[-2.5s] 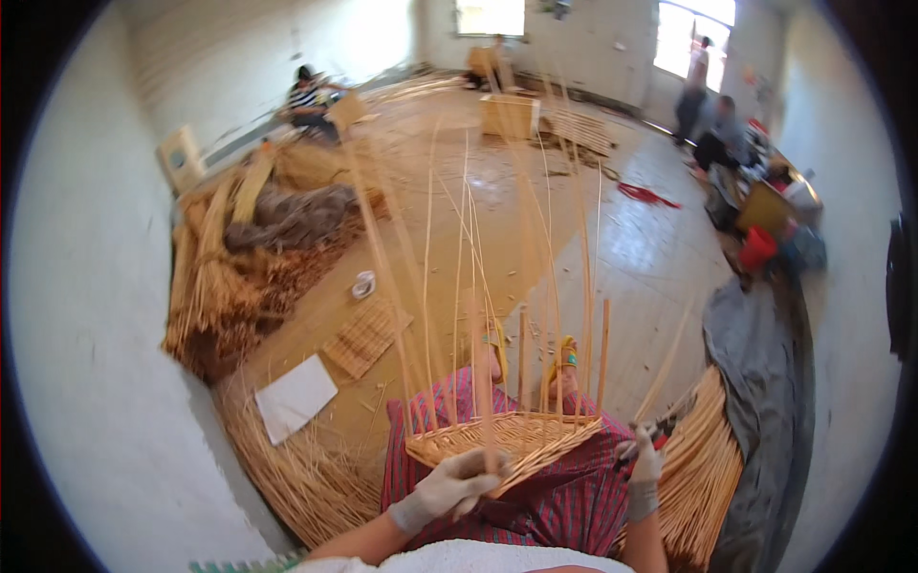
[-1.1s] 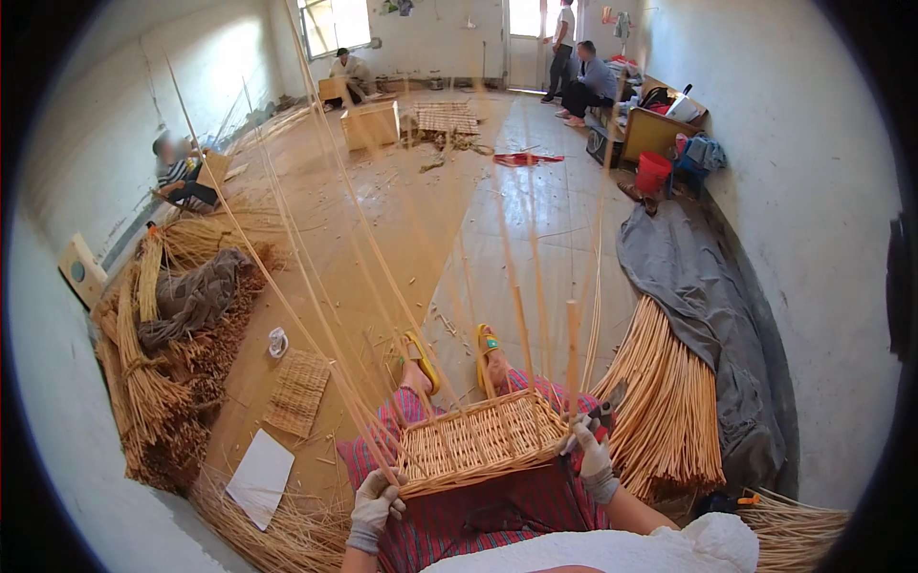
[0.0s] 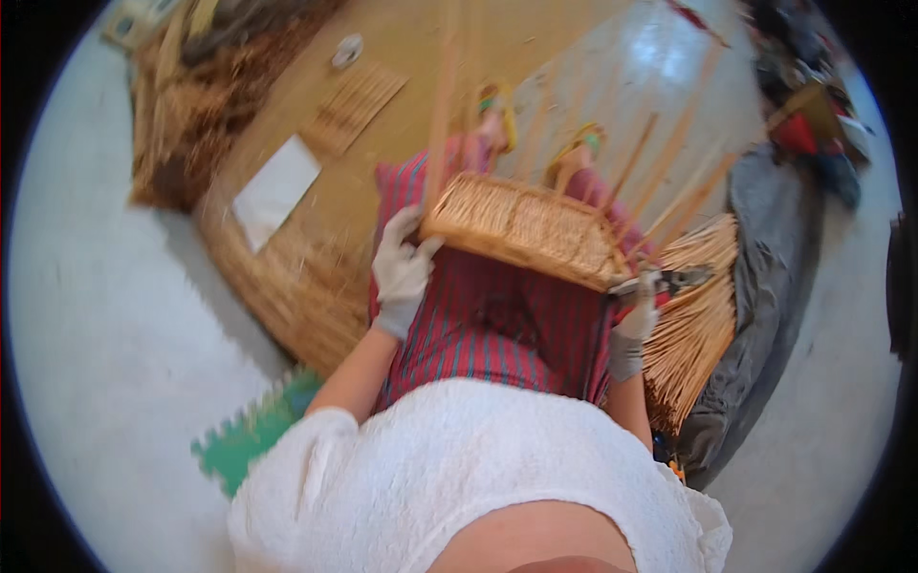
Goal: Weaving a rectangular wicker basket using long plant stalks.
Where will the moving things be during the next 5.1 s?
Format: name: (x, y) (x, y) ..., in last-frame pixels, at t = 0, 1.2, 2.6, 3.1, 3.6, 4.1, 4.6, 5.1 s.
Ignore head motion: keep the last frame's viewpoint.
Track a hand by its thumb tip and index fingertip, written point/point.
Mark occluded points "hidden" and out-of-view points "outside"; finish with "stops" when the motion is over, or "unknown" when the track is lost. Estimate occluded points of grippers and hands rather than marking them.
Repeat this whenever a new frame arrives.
rectangular wicker basket with upright stalks: (525, 232) (523, 225) (522, 228) (524, 235) (556, 234) stops
pruning shears with red and black handles: (668, 281) (533, 264) (648, 345) (695, 343) (633, 297) (644, 318) (619, 335) (517, 280)
left hand: (438, 244)/(414, 214) (539, 309)/(558, 293) (602, 291)/(607, 250) (587, 311)/(604, 296) (501, 256)/(507, 210) (557, 316)/(565, 307) (530, 354)/(553, 349) (554, 344)/(591, 342)
right hand: (642, 279)/(637, 267) (547, 297)/(570, 258) (632, 346)/(635, 337) (687, 331)/(692, 318) (630, 282)/(632, 268) (618, 317)/(633, 292) (585, 329)/(612, 317) (526, 312)/(546, 291)

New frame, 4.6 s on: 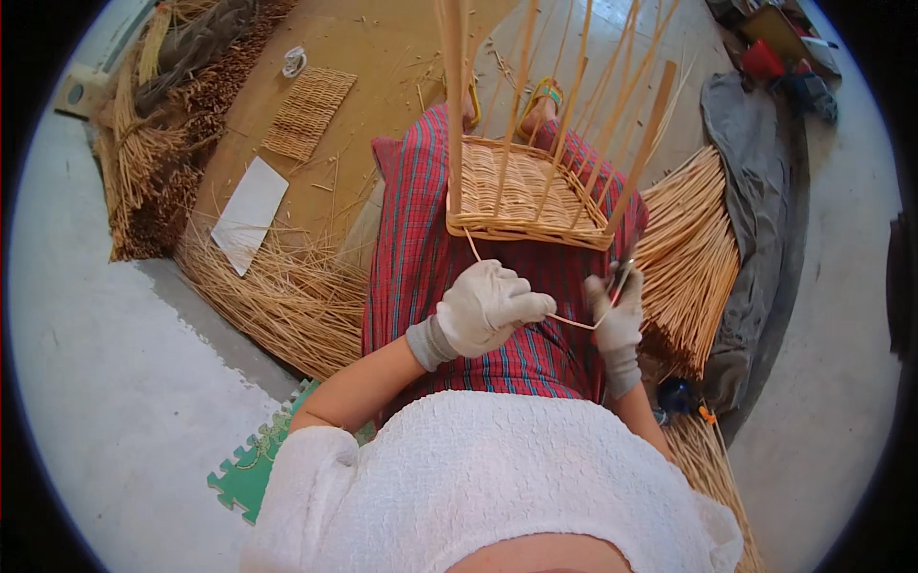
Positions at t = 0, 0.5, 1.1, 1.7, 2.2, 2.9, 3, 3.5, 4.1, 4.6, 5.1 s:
rectangular wicker basket with upright stalks: (522, 193) (522, 193) (522, 193) (528, 190) (519, 189) (525, 184) (524, 182) (523, 183) (508, 186) (508, 188) (501, 181)
pruning shears with red and black handles: (618, 281) (498, 244) (506, 250) (628, 274) (639, 257) hidden hidden hidden hidden hidden hidden
left hand: (525, 316)/(548, 306) (548, 301)/(586, 290) (561, 310)/(589, 304) (452, 229)/(467, 181) (419, 224)/(421, 186) (521, 268)/(544, 254) (579, 258)/(577, 206) (568, 247)/(583, 229) (574, 247)/(590, 235) (569, 249)/(580, 237) (565, 243)/(578, 232)
right hand: (580, 281)/(607, 264) (514, 275)/(530, 250) (516, 272)/(532, 254) (614, 273)/(608, 269) (633, 264)/(616, 259) (569, 296)/(565, 294) (576, 295)/(573, 292) (610, 176)/(626, 157) (611, 149)/(593, 160) (619, 151)/(591, 172) (597, 155)/(574, 163)

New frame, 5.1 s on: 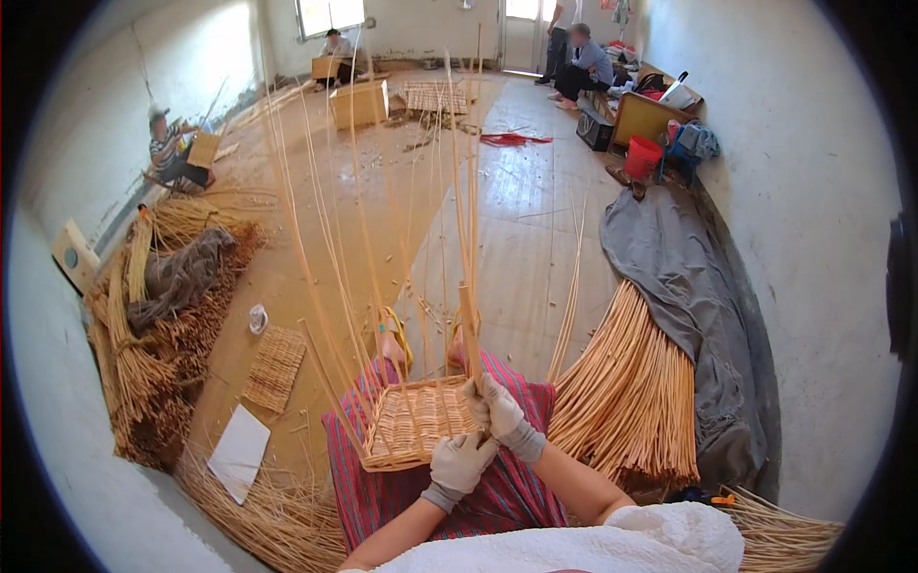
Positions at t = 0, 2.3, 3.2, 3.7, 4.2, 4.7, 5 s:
left hand: (488, 451)/(495, 439) (363, 464)/(362, 453) (365, 463)/(365, 454) (364, 462)/(363, 450) (363, 463)/(362, 452) (361, 465)/(360, 452) (355, 461)/(360, 450)
right hand: (483, 377)/(470, 390) (485, 459)/(505, 429) stops

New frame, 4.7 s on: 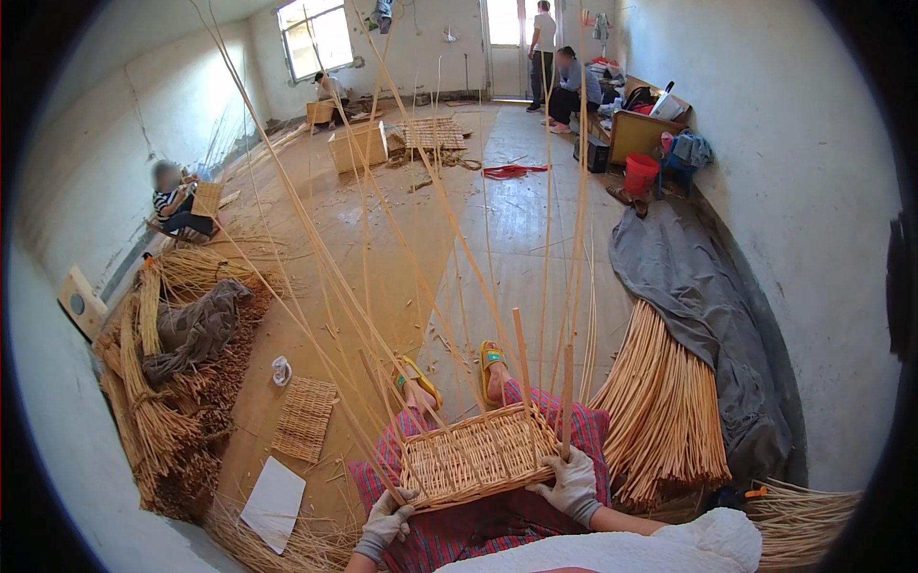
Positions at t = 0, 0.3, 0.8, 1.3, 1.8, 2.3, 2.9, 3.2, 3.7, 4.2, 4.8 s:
right hand: (530, 489)/(548, 461) (530, 489)/(550, 461) (528, 489)/(545, 459) (539, 488)/(548, 451) (691, 289)/(705, 226) (638, 319)/(644, 276) (581, 385)/(579, 379) (595, 390)/(586, 393) (632, 260)/(620, 264) (625, 346)/(613, 351) (661, 274)/(647, 273)

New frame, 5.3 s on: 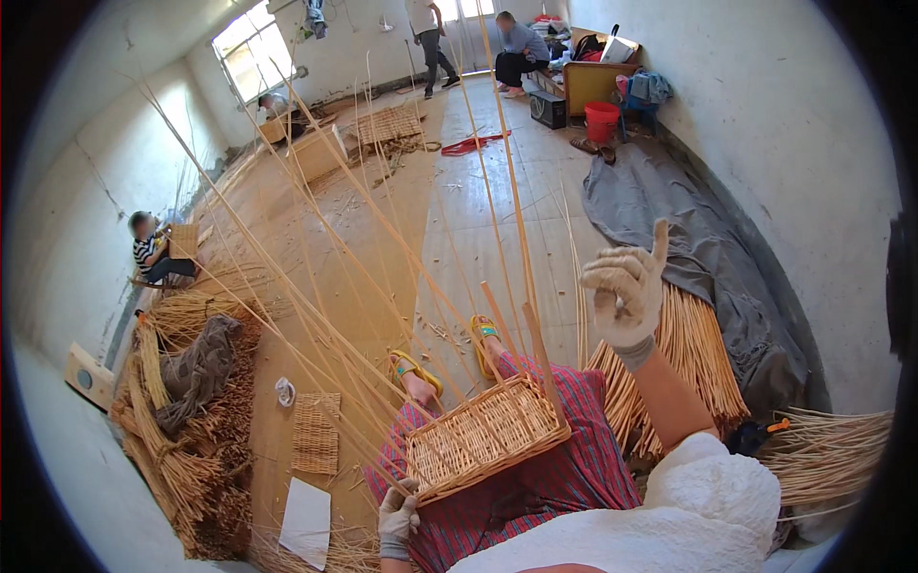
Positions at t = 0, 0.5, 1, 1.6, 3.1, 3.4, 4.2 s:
right hand: (602, 284)/(593, 287) (595, 291)/(585, 292) (537, 140)/(558, 76) (614, 210)/(622, 168) (541, 460)/(547, 428) stops

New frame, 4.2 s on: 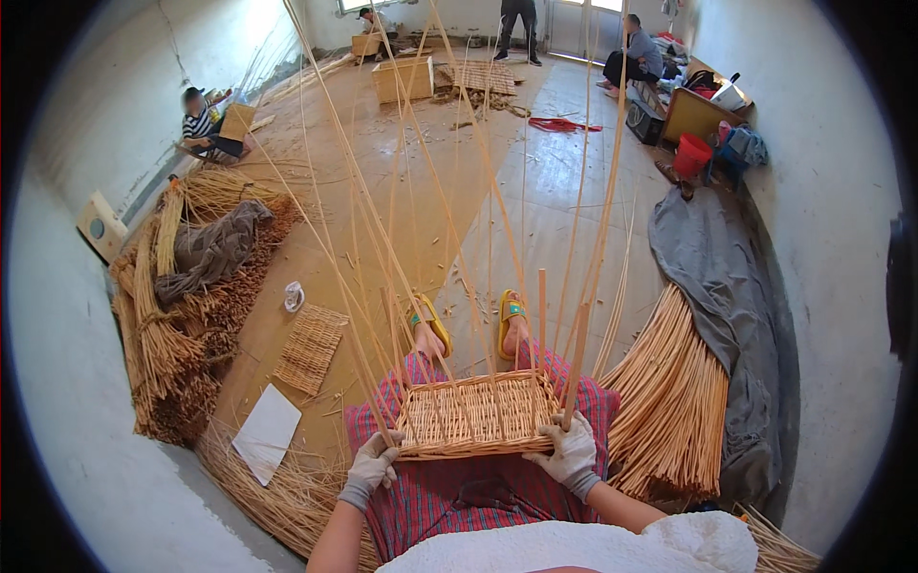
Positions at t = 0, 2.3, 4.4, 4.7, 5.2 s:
left hand: (395, 452)/(399, 440) (389, 443)/(377, 425) (395, 440)/(385, 424) (394, 438)/(382, 422) (384, 442)/(373, 426)
right hand: (527, 458)/(547, 430) (677, 290)/(675, 281) (457, 509)/(433, 485) (584, 368)/(594, 318) (823, 290)/(832, 279)

